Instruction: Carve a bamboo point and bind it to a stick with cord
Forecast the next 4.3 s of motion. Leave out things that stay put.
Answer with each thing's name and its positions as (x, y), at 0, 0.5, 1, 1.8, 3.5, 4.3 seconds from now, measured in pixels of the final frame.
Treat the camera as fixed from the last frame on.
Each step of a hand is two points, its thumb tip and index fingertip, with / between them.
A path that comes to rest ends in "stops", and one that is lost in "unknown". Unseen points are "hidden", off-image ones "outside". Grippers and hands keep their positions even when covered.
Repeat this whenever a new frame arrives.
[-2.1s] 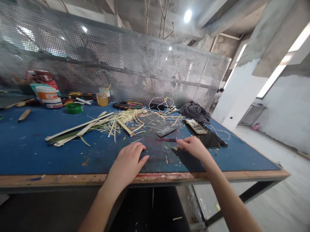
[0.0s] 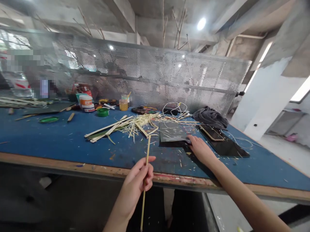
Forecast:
thin bamboo stick: (145, 180) (155, 167) (141, 168) (147, 173) (156, 184) (164, 171)
pink and black craft knife: (188, 141) (213, 128) (214, 138) (202, 180) (192, 190) (210, 187)
dark gray sandpaper sheet: (174, 132) (181, 132) stops
left hand: (152, 163)/(155, 158) (157, 169)/(164, 176) (131, 149)/(130, 156) (109, 155)/(115, 160) (170, 179)/(177, 176) (193, 171)/(194, 176)
right hand: (186, 145)/(186, 141) (212, 135)/(212, 127) (203, 140)/(202, 144) (187, 180)/(185, 181) (191, 195)/(185, 174) (206, 186)/(203, 174)

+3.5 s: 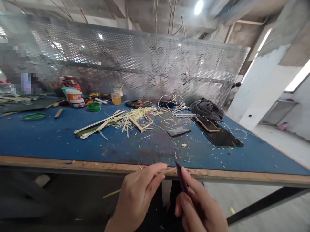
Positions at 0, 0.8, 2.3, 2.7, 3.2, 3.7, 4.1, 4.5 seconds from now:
thin bamboo stick: (145, 180) (157, 164) (159, 164) stops
pink and black craft knife: (183, 182) (203, 178) (204, 174) (203, 172) (202, 174) stops
left hand: (161, 173)/(168, 170) (186, 163)/(188, 168) (189, 163)/(190, 167) (158, 161)/(157, 164) (161, 161)/(160, 166) stops
right hand: (182, 187)/(177, 166) (198, 177)/(196, 164) (202, 178)/(198, 166) (201, 176)/(198, 164) (199, 178)/(197, 165) (198, 175)/(197, 164) (197, 176)/(194, 166) (197, 177)/(194, 165)

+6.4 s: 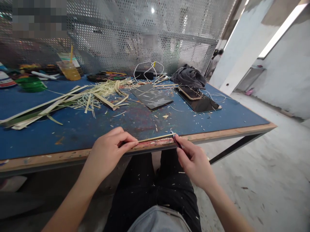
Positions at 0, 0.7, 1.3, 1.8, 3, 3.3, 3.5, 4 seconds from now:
small bamboo point: (166, 117) (166, 117) (166, 117) (166, 117) (166, 117) (166, 117) (166, 117) (159, 117)
thin bamboo stick: (133, 143) (133, 144) (133, 144) (132, 143) (89, 122) (90, 105) (107, 101) (119, 98)
pink and black craft knife: (178, 143) (177, 144) (167, 152) (185, 145) (182, 110) stops
dark gray sandpaper sheet: (154, 97) (154, 97) (154, 97) (154, 97) (154, 97) (144, 89) (135, 81) (139, 84)
left hand: (135, 140)/(135, 146) (136, 141)/(136, 146) (134, 141)/(135, 146) (133, 141)/(133, 146) (135, 120)/(142, 123) (130, 112)/(135, 116) (139, 107)/(141, 111) (146, 100)/(148, 104)
right hand: (178, 149)/(172, 137) (173, 151)/(167, 138) (168, 157)/(161, 145) (188, 149)/(178, 140) (158, 122)/(153, 116) (164, 100)/(156, 99) (156, 90)/(145, 87) (157, 114)/(158, 114)

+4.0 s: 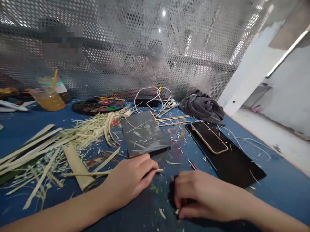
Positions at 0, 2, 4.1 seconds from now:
small bamboo point: (177, 211) (175, 181) (174, 191)
thin bamboo stick: (108, 173) (110, 180) hidden
left hand: (155, 170)/(157, 173) (153, 196)/(161, 191) unknown
right hand: (177, 220)/(178, 217) (171, 181)/(178, 186) (174, 190)/(179, 199)

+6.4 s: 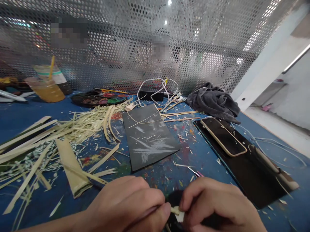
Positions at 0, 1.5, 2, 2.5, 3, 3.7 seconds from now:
small bamboo point: (178, 213) (171, 188) (169, 181) (168, 181) (168, 180) (169, 183)
thin bamboo stick: hidden (116, 164) (110, 167) (111, 167) (112, 165) (125, 167)
right hand: (184, 225)/outside (191, 180)/(195, 187) (202, 206)/(201, 205) (187, 186)/(199, 193) (182, 181)/(191, 186) (182, 183)/(189, 195)

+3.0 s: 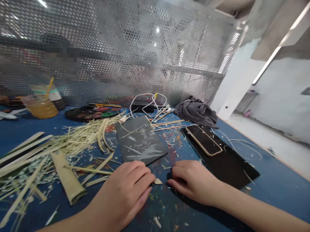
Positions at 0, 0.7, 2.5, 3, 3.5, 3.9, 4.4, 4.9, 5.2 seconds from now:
thin bamboo stick: (108, 173) (119, 176) (119, 179) stops
pink and black craft knife: (200, 188) (200, 188) (200, 188) (200, 188) (200, 188) (200, 188) (193, 190) (201, 144) (160, 145)
green and white cord: (22, 179) (22, 179) outside (231, 129) (224, 131) (228, 124) (207, 142) (177, 150) (209, 146)
wide split bamboo piece: (67, 177) (67, 177) (67, 177) (48, 182) outside stops
left hand: (150, 184)/(157, 185) (151, 206)/(148, 205) outside (49, 231)/(78, 221) unknown
right hand: (170, 181)/(177, 185) (170, 184)/(176, 194) outside (221, 121)/(233, 123) (216, 134)/(217, 139) (226, 123)/(226, 129) (205, 181)/(205, 172) (208, 157)/(208, 166) (151, 173)/(150, 160)

